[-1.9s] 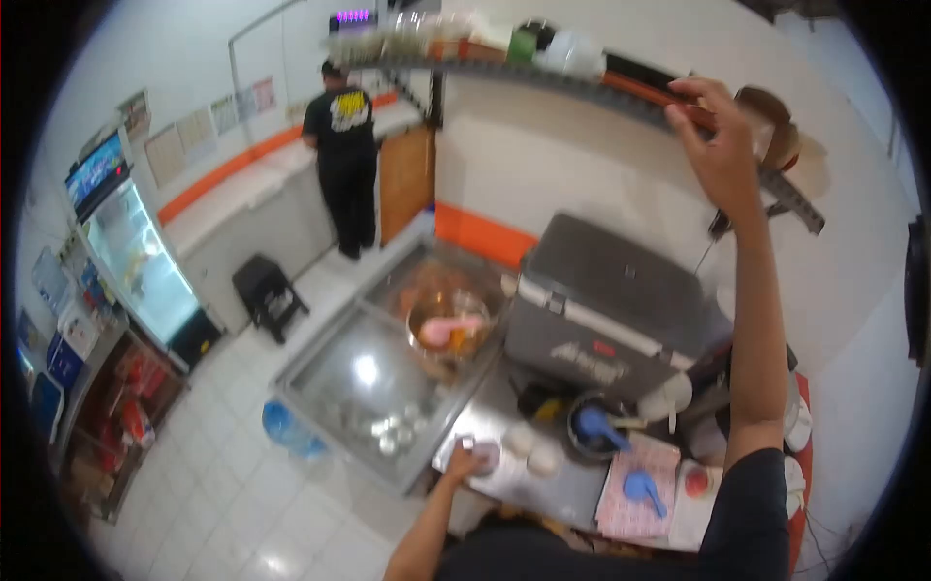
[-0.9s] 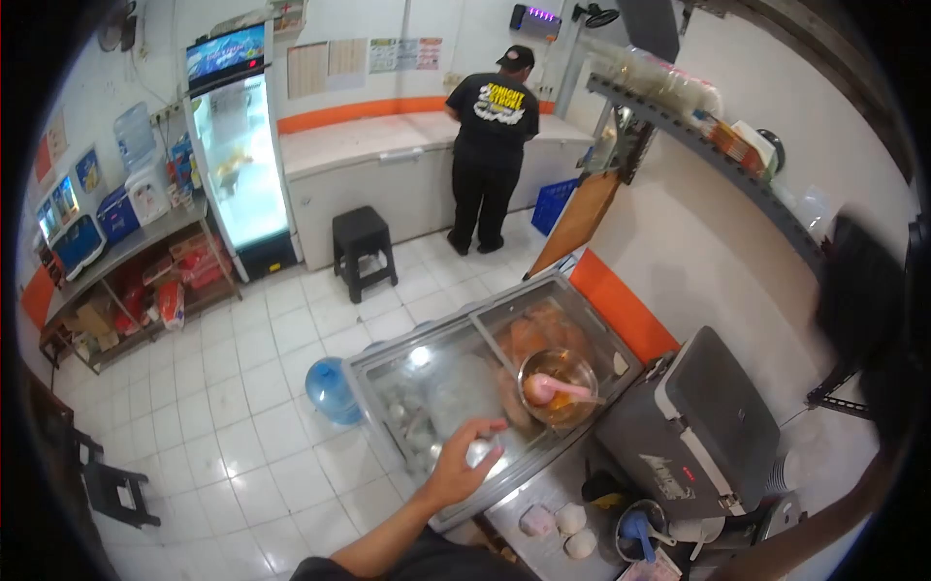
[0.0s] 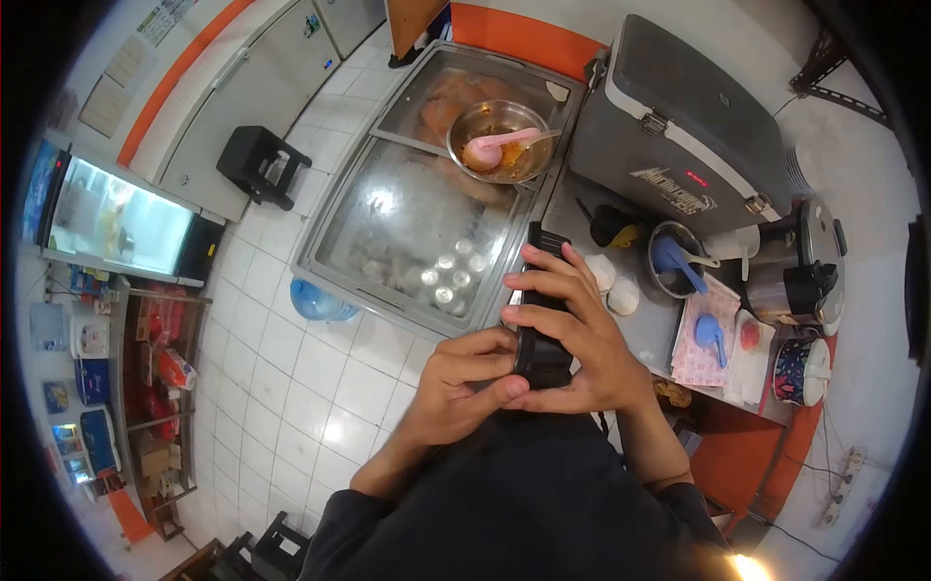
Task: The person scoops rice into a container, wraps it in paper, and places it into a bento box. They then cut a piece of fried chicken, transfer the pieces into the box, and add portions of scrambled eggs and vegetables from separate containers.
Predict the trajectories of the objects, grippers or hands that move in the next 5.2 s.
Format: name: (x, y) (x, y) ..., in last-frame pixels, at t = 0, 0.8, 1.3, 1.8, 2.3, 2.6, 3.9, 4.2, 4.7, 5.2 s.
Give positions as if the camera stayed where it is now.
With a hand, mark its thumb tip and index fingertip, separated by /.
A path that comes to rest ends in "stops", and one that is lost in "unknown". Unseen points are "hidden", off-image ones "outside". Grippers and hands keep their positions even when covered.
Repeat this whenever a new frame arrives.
black compartment tray: (529, 308) (506, 294) (497, 296) (494, 293) (473, 287) (399, 248) hidden hidden hidden (467, 282)
stack of black trays: (548, 308) (526, 293) (518, 294) (515, 292) (553, 306) (594, 268) hidden hidden hidden hidden
left hand: (528, 383)/(535, 365) (498, 348)/(493, 322) (480, 341)/(480, 324) (480, 328)/(472, 319) (424, 279)/(429, 259) (333, 278)/(327, 262) unknown
right hand: (512, 399)/(503, 315) (498, 365)/(487, 293) (491, 354)/(478, 292) (489, 343)/(477, 284) (536, 310)/(547, 259) (635, 274)/(674, 210) unknown

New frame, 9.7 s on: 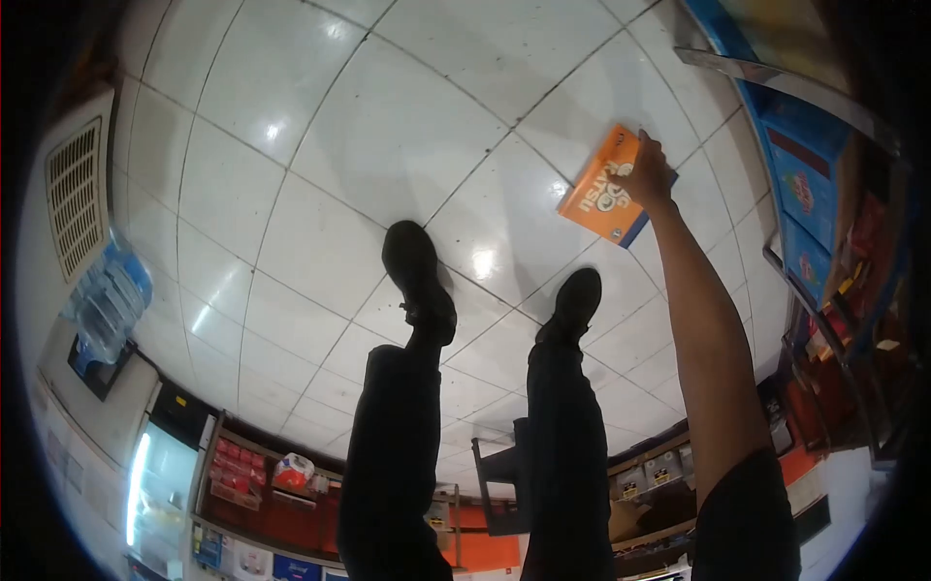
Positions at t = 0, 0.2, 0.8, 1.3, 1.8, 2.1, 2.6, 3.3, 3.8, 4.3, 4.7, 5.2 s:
blue and orange cardboard box: (616, 238) (591, 218) hidden hidden hidden hidden hidden hidden hidden hidden hidden hidden

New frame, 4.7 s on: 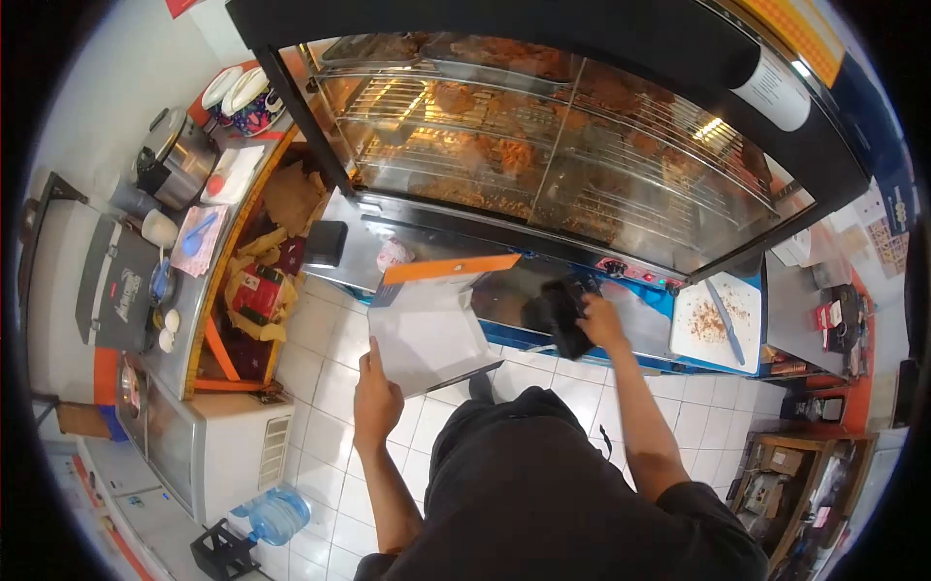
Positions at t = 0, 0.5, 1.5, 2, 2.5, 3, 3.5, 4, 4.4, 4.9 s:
paper-wrapped rice portion: (391, 256) (391, 256) (391, 256) (391, 256) (391, 256) (391, 256) (391, 256) (400, 255) (481, 282) (534, 283)
black compartment tray: (561, 317) (529, 310) (550, 311) (549, 303) (547, 300) stops
blue and orange cardboard box: (433, 327) (534, 292) (557, 296) (553, 287) (549, 286) stops
left hand: (385, 384)/(373, 338) (464, 349)/(471, 300) (505, 328)/(507, 291) (511, 331)/(512, 298) (522, 333)/(505, 288) (517, 332)/(496, 285) (517, 330)/(496, 283) (419, 271)/(405, 234) (482, 293)/(490, 262) (532, 291)/(551, 269)
right hand: (580, 321)/(588, 293) (553, 332)/(550, 323) (550, 312)/(553, 290) (550, 315)/(552, 280) (544, 311)/(555, 281) (586, 329)/(593, 319) (592, 329)/(594, 314) (586, 332)/(595, 314) (598, 349)/(614, 331) (636, 365)/(644, 353)

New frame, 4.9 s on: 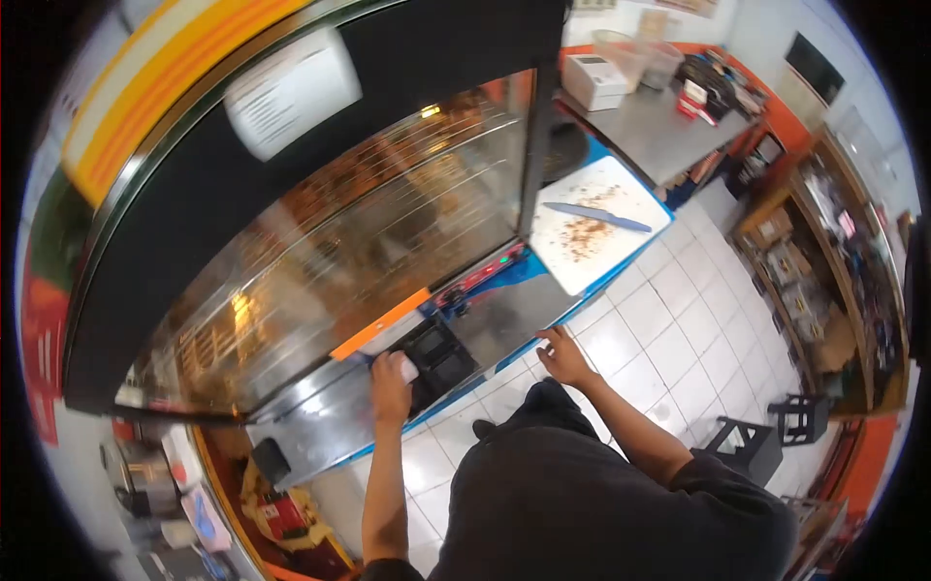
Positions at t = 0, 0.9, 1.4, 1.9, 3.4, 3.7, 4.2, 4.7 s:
left hand: (405, 381)/(400, 354) (498, 422)/(472, 418) (593, 171)/(580, 163) (645, 172)/(647, 168) (666, 212)/(661, 207) (654, 232)/(650, 227) (640, 245)/(631, 245) (618, 308)/(611, 299)
right hand: (541, 350)/(539, 334) (497, 168)/(494, 164) (615, 157)/(611, 156) (641, 164)/(631, 152) (626, 160)/(588, 185) (609, 187)/(581, 200) (600, 166)/(549, 181) (590, 189)/(556, 194)

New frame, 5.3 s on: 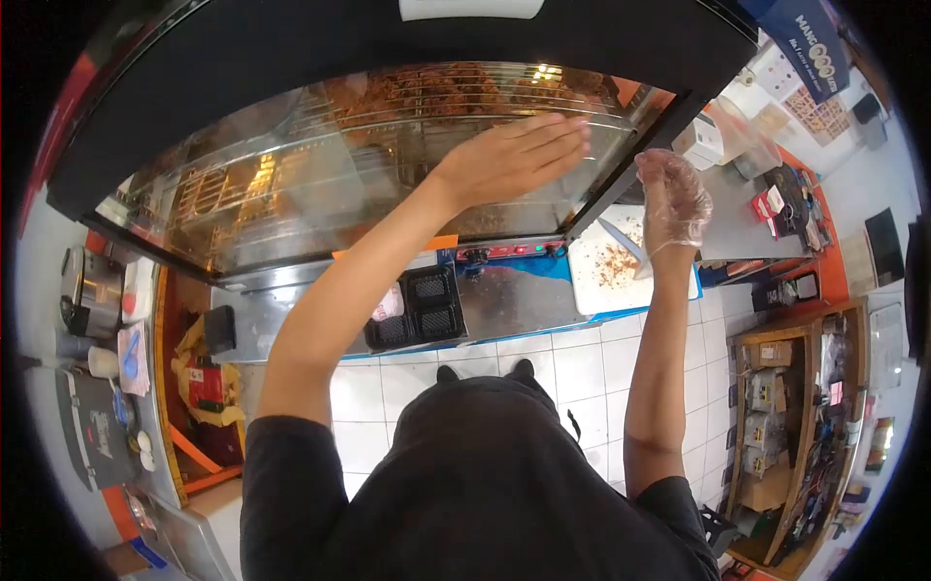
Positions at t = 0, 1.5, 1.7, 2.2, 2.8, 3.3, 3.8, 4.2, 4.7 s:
blue kitchen knife: (623, 240) (623, 240) (632, 249) (655, 247) (623, 272) (613, 272) (612, 272) (606, 264) (594, 274)
left hand: (544, 162)/(583, 143) (584, 173)/(603, 154) (619, 252)/(628, 232) (629, 266)/(622, 251) (627, 235)/(618, 235) (614, 235)/(606, 237) (611, 242)/(604, 245) (607, 235)/(601, 238) (599, 239)/(592, 241)
right hand: (645, 166)/(649, 156) (647, 273)/(644, 255) (666, 267)/(667, 247) (685, 266)/(685, 272) (658, 285)/(660, 291) (646, 282)/(647, 286) (654, 282)/(654, 287) (647, 276)/(650, 281) (630, 288)/(630, 290)

